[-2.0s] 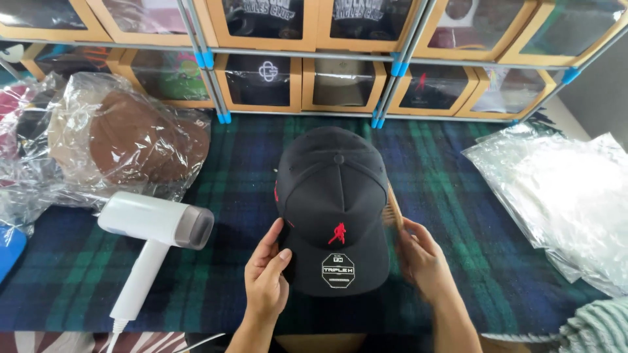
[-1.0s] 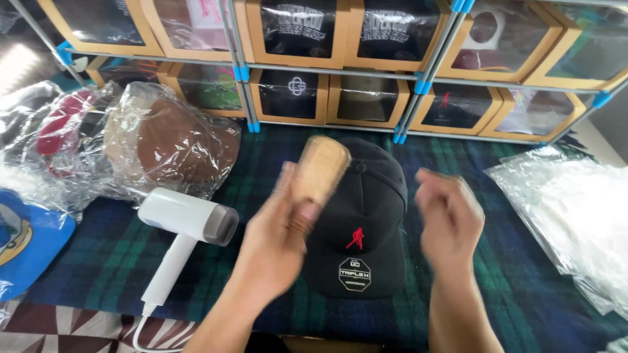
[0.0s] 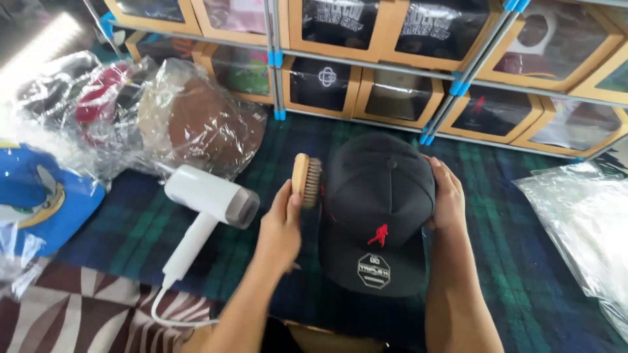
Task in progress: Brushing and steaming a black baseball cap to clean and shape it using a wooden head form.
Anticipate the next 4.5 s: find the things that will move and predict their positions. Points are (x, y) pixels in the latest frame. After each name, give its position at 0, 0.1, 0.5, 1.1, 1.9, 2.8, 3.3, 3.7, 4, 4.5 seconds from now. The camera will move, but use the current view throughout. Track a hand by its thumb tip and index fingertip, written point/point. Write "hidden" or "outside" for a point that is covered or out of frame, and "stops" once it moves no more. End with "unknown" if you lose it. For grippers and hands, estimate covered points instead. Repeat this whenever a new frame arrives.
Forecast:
wooden bristle brush: (303, 191) (315, 199) (309, 199) (314, 176) (303, 200) (342, 198) (319, 201) (349, 194) (320, 162) (297, 194)
left hand: (294, 193)/(290, 182) (303, 214)/(297, 186) (300, 204)/(299, 194) (299, 180)/(299, 184) (296, 208)/(289, 194) (342, 224)/(327, 188) (309, 218)/(299, 188) (341, 211)/(338, 178) (309, 161)/(307, 165) (289, 200)/(285, 190)
right hand: (429, 162)/(415, 158) (430, 159)/(415, 156) (442, 163)/(427, 160) (439, 163)/(424, 162) (435, 165)/(421, 165) (436, 164)/(427, 181) (435, 162)/(427, 178) (434, 161)/(423, 174) (439, 159)/(426, 171) (452, 171)/(446, 171)

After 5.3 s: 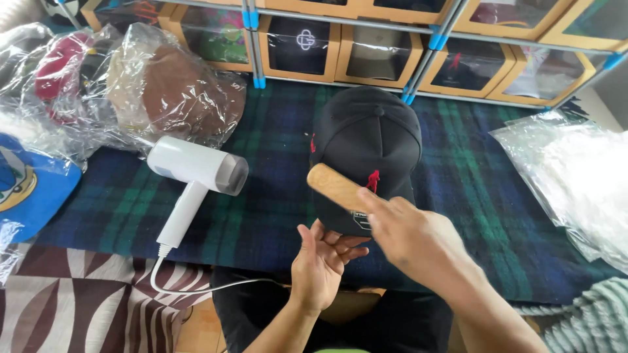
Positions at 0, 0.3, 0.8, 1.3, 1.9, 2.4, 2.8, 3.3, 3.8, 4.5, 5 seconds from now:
wooden bristle brush: (351, 196) (366, 200) (365, 227) (478, 188) (371, 201) (403, 145) (414, 197) (419, 118) (444, 148) (413, 112) (469, 124)
left hand: (300, 225)/(338, 226) (277, 225)/(328, 204) (286, 222)/(334, 217) (325, 213)/(343, 209) (340, 219)/(364, 229) (336, 225)/(340, 254) (328, 221)/(329, 247) (331, 224)/(329, 251) (323, 120)/(323, 101) (308, 114)/(321, 115) (313, 116)/(326, 119)
right hand: (374, 219)/(363, 190) (398, 220)/(381, 192) (404, 247)/(382, 217) (494, 216)/(496, 202) (402, 216)/(398, 193) (429, 173)/(418, 161) (432, 213)/(431, 197) (435, 129)/(427, 133) (451, 179)/(451, 163) (426, 124)/(419, 131) (465, 160)/(477, 146)

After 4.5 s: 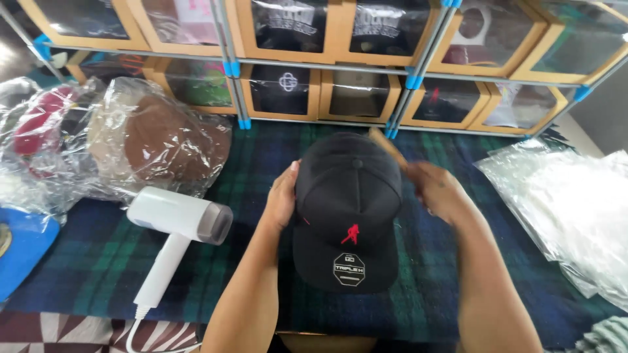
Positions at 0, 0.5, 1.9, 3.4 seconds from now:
wooden bristle brush: (396, 157) (450, 171) (384, 284) hidden
white handheld garment steamer: (180, 225) (180, 225) (180, 225) (197, 197)
left hand: (292, 164)/(306, 162) (291, 176)/(306, 176) (366, 319)/(372, 309) (228, 231)/(229, 236)
right hand: (410, 169)/(404, 174) (450, 208)/(461, 192) (362, 342)/(345, 288) (400, 174)/(401, 156)

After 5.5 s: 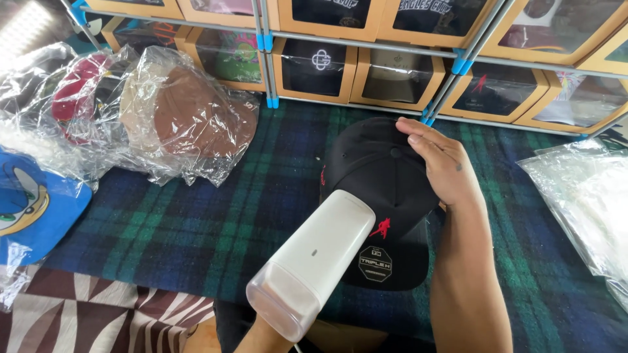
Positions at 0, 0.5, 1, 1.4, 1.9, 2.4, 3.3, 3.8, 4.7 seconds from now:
white handheld garment steamer: hidden hidden (348, 159) (343, 127) (271, 183) (269, 164) (382, 79) (378, 75) (306, 92)
right hand: (411, 139)/(397, 126) (411, 140)/(397, 128) (414, 139)/(397, 126) (409, 142)/(397, 130) (412, 141)/(396, 128) (409, 140)/(396, 129) (406, 146)/(396, 127) (403, 153)/(395, 126) (409, 142)/(394, 126)

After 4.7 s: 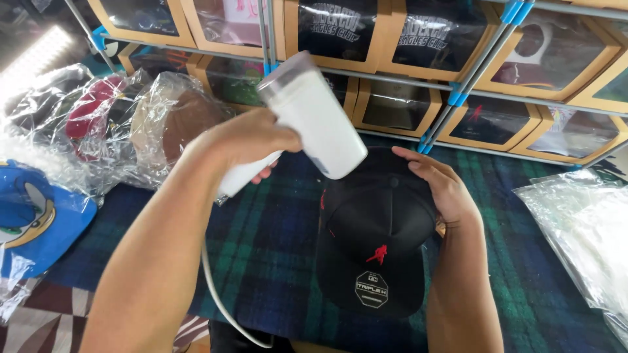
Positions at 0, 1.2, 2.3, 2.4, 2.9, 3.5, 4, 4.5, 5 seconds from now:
white handheld garment steamer: (310, 120) (337, 119) (279, 171) (282, 162) (266, 218) (449, 304) (486, 288) (493, 251) (488, 205)
left hand: (302, 149)/(286, 146) (331, 145)/(304, 145) (275, 202)/(257, 218) (278, 192)/(263, 205) (269, 240)/(262, 256) outside/(452, 348) (373, 143)/(389, 142) (365, 149)/(383, 142) (367, 150)/(385, 144)
right hand: (407, 168)/(392, 152) (409, 165)/(394, 152) (408, 164)/(392, 152) (408, 165)/(392, 153) (417, 161)/(408, 145) outside/(421, 333) (474, 329)/(462, 337) (493, 296)/(491, 303) (493, 258)/(500, 237)

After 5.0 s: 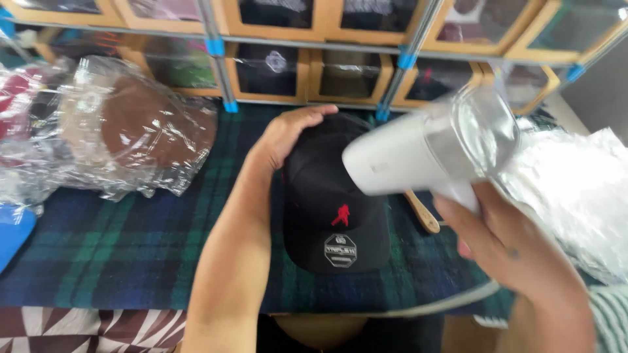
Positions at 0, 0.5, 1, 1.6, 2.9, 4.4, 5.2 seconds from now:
white handheld garment steamer: (432, 152) (440, 247) (461, 152) (436, 177) (415, 85) (410, 84) (400, 67)
right hand: (439, 199)/(446, 181) (425, 278)/(419, 283) (463, 184)/(441, 196) (449, 193)/(421, 215) (439, 108)/(437, 108) (429, 101)/(441, 84) (428, 74)/(419, 82)

